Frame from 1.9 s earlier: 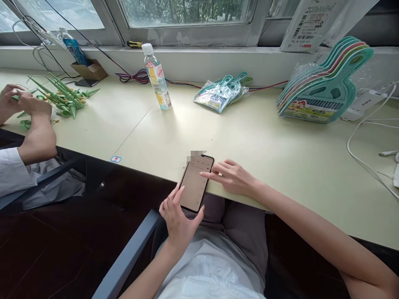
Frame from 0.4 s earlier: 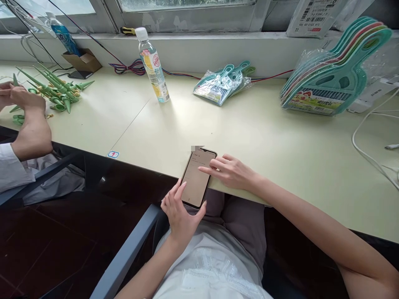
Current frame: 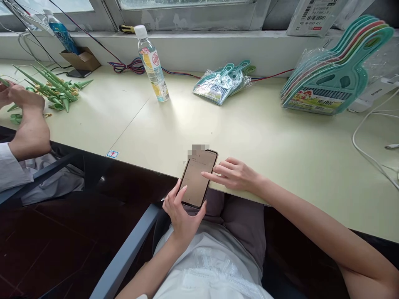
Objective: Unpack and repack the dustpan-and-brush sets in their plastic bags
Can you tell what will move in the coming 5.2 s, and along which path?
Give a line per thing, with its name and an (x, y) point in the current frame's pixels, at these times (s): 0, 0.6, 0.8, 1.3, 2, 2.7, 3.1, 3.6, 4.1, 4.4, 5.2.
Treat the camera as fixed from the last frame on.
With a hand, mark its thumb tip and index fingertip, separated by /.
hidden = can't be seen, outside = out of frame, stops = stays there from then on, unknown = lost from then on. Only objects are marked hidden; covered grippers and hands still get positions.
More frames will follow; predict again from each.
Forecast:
smartphone: (198, 178) (203, 178) (211, 186) (233, 224) (233, 231) stops
left hand: (202, 198)/(186, 187) (206, 200)/(190, 192) (212, 209)/(194, 199) (205, 216)/(227, 212) (212, 221)/(236, 222) (212, 220)/(230, 219) stops
right hand: (218, 175)/(200, 176) (214, 169)/(211, 154) (214, 191)/(217, 166) (239, 226)/(240, 195) (240, 233)/(239, 203) (236, 239)/(239, 205) (235, 235)/(238, 203) (235, 241)/(239, 203) (235, 239)/(238, 204) (234, 240)/(238, 203) (228, 254)/(237, 201)

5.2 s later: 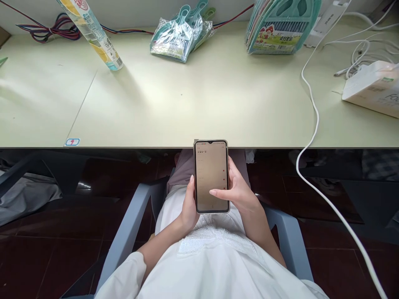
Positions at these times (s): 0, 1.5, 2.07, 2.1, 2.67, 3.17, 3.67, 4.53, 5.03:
smartphone: (212, 176) (212, 176) (212, 176) (212, 176) (210, 175) (200, 171) (199, 172) (199, 174) (199, 175)
left hand: (193, 173)/(211, 169) (194, 172)/(214, 172) (194, 172)/(214, 172) (194, 172)/(214, 172) (192, 174)/(209, 171) (182, 171)/(198, 166) (182, 175)/(196, 169) unknown
right hand: (210, 192)/(214, 151) (210, 189)/(216, 150) (211, 190)/(215, 151) (210, 190)/(215, 151) (214, 176)/(219, 147) (201, 203)/(213, 152) (207, 191)/(209, 153) unknown

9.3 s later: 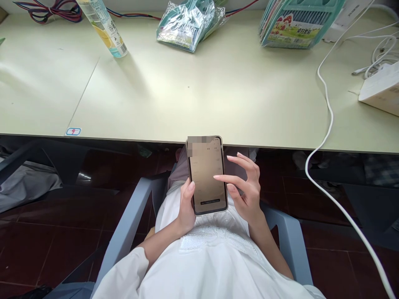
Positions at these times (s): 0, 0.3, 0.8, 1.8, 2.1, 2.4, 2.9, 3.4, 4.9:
right hand: (229, 182)/(215, 176) (235, 184)/(219, 179) (233, 182)/(219, 176) (234, 184)/(217, 181) (235, 188)/(217, 189) (232, 184)/(216, 179) (236, 182)/(220, 176) (231, 180)/(220, 166) (232, 162)/(231, 145)

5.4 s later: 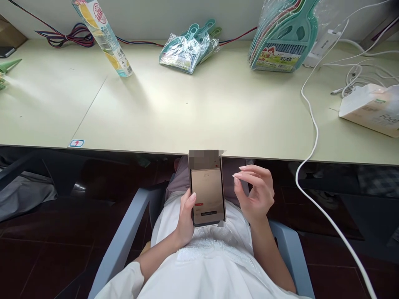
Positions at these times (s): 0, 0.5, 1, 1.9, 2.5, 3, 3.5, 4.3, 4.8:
right hand: (237, 179)/(235, 177) (235, 182)/(219, 188) (228, 185)/(208, 185) (229, 191)/(205, 194) (238, 186)/(214, 183) (228, 189)/(205, 190) (231, 189)/(212, 188) (230, 187)/(211, 191) (228, 189)/(211, 197)

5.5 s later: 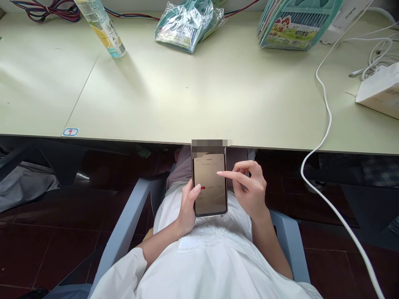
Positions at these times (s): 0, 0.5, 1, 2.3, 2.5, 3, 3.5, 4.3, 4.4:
left hand: (198, 182)/(209, 178) (198, 184)/(208, 178) (203, 189)/(212, 180) (206, 190)/(216, 184) (205, 190)/(215, 183) (204, 190)/(214, 181) (204, 189)/(213, 181) (200, 186)/(212, 180) (197, 185)/(210, 181)
right hand: (237, 173)/(218, 173) (240, 171)/(221, 168) (244, 169)/(224, 165) (249, 170)/(231, 164) (250, 170)/(232, 164) (247, 171)/(230, 163) (246, 174)/(230, 164) (238, 183)/(219, 183) (237, 186)/(216, 190)

